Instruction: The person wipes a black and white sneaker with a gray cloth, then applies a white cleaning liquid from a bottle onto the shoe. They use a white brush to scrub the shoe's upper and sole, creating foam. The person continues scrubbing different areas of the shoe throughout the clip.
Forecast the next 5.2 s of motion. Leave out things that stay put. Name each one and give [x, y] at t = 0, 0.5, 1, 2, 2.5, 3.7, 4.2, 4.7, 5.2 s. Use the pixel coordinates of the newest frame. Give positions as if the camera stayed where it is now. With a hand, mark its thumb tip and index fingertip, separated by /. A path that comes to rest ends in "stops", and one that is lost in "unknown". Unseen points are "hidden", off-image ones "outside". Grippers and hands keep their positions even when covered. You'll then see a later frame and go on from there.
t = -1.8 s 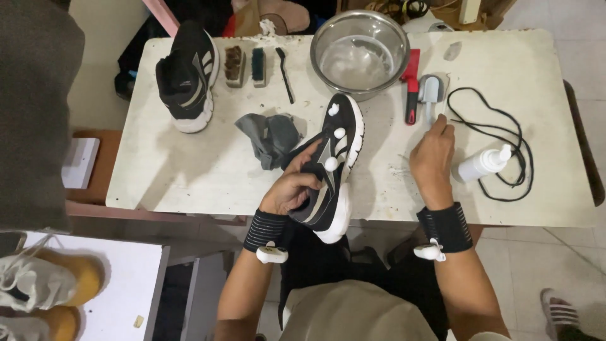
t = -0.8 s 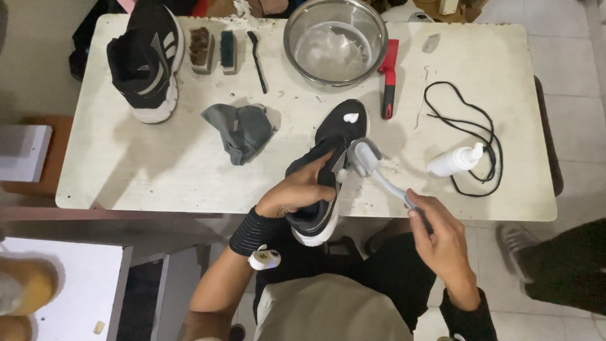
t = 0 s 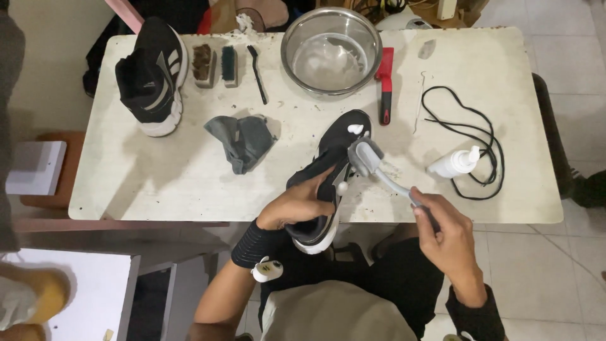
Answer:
black and white sneaker: [328, 181] [338, 187] [336, 183] [320, 177] [319, 174] [315, 174] [310, 173] stops
white and gray long-handled brush: [389, 182] [404, 163] [396, 171] [377, 181] [382, 173] [354, 202] [352, 200] [358, 190] [355, 194]
left hand: [338, 211]/[340, 163] [352, 219]/[356, 172] [342, 217]/[343, 173] [309, 204]/[319, 149] [311, 200]/[317, 146] [308, 198]/[306, 145] [304, 209]/[302, 157] [306, 213]/[303, 152] [307, 215]/[302, 165]
right hand: [416, 208]/[410, 195] [437, 185]/[429, 174] [425, 197]/[416, 186] [399, 206]/[395, 190] [402, 201]/[397, 187] [385, 226]/[376, 213] [376, 224]/[370, 211] [381, 217]/[374, 204] [378, 221]/[371, 206]

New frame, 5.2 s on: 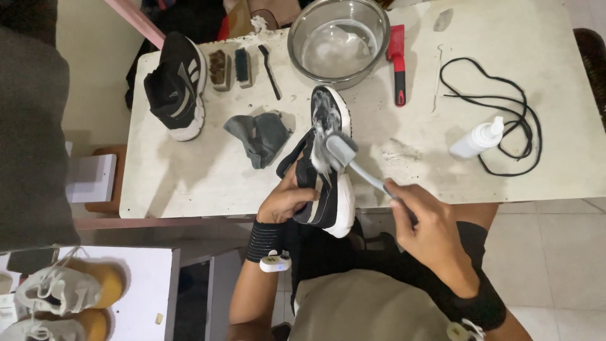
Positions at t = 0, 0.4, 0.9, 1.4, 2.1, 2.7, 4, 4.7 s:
white and gray long-handled brush: [365, 175] [360, 182] [363, 182] [358, 111] [368, 171] [367, 199] [367, 160] [365, 199]
left hand: [323, 202]/[316, 153] [315, 198]/[309, 164] [322, 197]/[314, 158] [325, 198]/[320, 157] [321, 194]/[312, 157] [324, 192]/[316, 148] [329, 215]/[327, 166] [327, 210]/[321, 156]
right hand: [391, 201]/[382, 187] [384, 206]/[375, 193] [386, 209]/[378, 194] [382, 134]/[372, 118] [389, 198]/[382, 185] [393, 223]/[385, 210] [392, 180]/[383, 168] [389, 225]/[381, 209]

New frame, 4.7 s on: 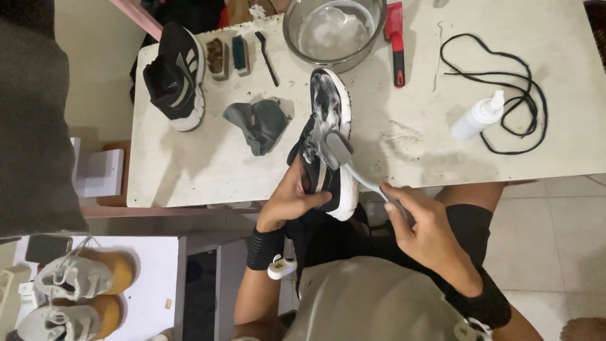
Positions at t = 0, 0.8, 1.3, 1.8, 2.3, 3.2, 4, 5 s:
black and white sneaker: [328, 145] [333, 145] [334, 144] [334, 144] [335, 145] [334, 145] [338, 153] [342, 157]
white and gray long-handled brush: [363, 180] [375, 117] [376, 132] [377, 141] [368, 103] [356, 96] [367, 89] [376, 105]
left hand: [325, 193]/[318, 139] [335, 194]/[328, 138] [330, 193]/[324, 138] [330, 191]/[321, 137] [334, 193]/[325, 136] [338, 192]/[329, 135] [335, 210]/[335, 149] [334, 204]/[330, 146]
right hand: [387, 205]/[378, 190] [396, 149]/[384, 139] [398, 170]/[384, 160] [392, 180]/[380, 167] [392, 148]/[373, 131] [395, 129]/[374, 130] [406, 124]/[381, 122] [400, 138]/[385, 134]

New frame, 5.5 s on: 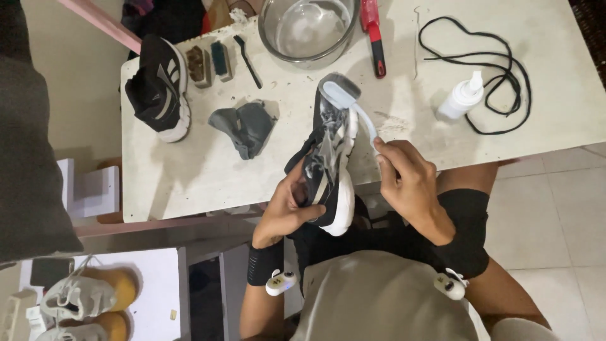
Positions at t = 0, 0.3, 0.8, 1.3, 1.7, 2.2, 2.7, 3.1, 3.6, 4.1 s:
black and white sneaker: [329, 158] [320, 150] [325, 149] [325, 145] [321, 145] [323, 144] stops
white and gray long-handled brush: [365, 117] [362, 154] [363, 166] [378, 172] [347, 147] [348, 137] [361, 159] [351, 149] [343, 139] [331, 128]
left hand: [325, 211]/[316, 153] [321, 201]/[307, 160] [343, 187]/[325, 151] [344, 182]/[328, 151] [348, 181]/[332, 146] [348, 182]/[331, 145] [345, 182]/[326, 147] [345, 179]/[330, 146] [347, 179]/[334, 141] [343, 181]/[334, 149]
right hand: [380, 152]/[372, 146] [378, 187]/[369, 178] [390, 217]/[373, 187] [404, 211]/[385, 193] [374, 191]/[354, 174] [376, 183]/[357, 163] [385, 198]/[368, 183] [384, 188]/[362, 175] [378, 175]/[353, 164] [378, 160]/[348, 146]

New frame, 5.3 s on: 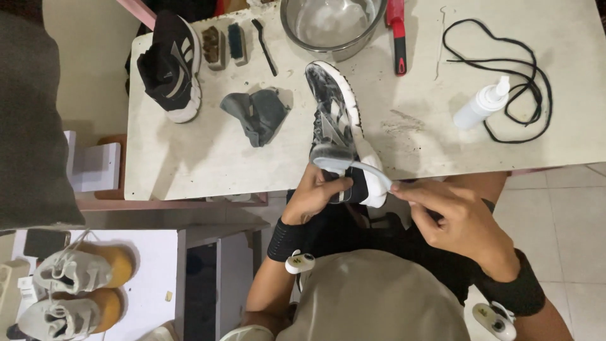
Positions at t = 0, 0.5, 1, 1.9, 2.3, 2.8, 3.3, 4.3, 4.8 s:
white and gray long-handled brush: [367, 170] [376, 177] [380, 182] [369, 141] [357, 131] [374, 124] [380, 137] [388, 172] [384, 175]
left hand: [348, 182]/[347, 158] [352, 181]/[343, 142] [352, 181]/[348, 150] [347, 183]/[341, 145] [349, 181]/[344, 144] [346, 182]/[342, 145] [349, 178]/[340, 137] [362, 197]/[361, 167] [362, 197]/[360, 172]
right hand: [413, 195]/[392, 192] [416, 207]/[397, 200] [417, 222]/[401, 208] [402, 179]/[380, 166] [389, 166]/[368, 155] [403, 160]/[383, 148] [406, 176]/[389, 164] [418, 210]/[400, 201] [412, 212]/[393, 201]

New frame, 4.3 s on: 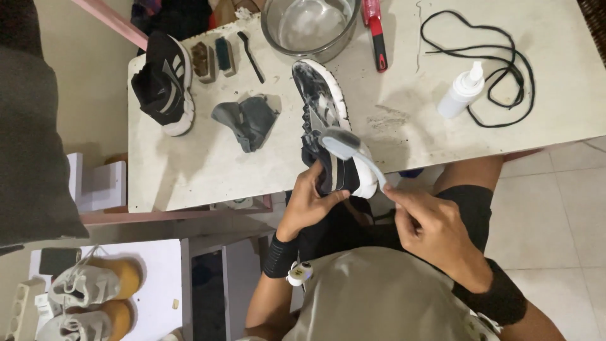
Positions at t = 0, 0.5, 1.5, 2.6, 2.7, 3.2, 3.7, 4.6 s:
black and white sneaker: [329, 129] [330, 128] [329, 131] [321, 123] [323, 117] [324, 119] [320, 120] [323, 125]
white and gray long-handled brush: [369, 164] [364, 167] [357, 162] [361, 169] [365, 186] [372, 191] [372, 195] [384, 188]
left hand: [347, 191]/[343, 161] [348, 191]/[344, 166] [351, 192]/[346, 166] [342, 182]/[335, 158] [340, 180]/[335, 160] [344, 180]/[341, 158] [338, 176]/[334, 178] [344, 183]/[340, 182]
right hand: [402, 198]/[382, 191] [395, 201]/[375, 191] [388, 194]/[370, 189] [394, 199]/[374, 194] [402, 218]/[384, 215] [406, 223]/[386, 215] [407, 223]/[385, 218] [413, 212]/[393, 207]

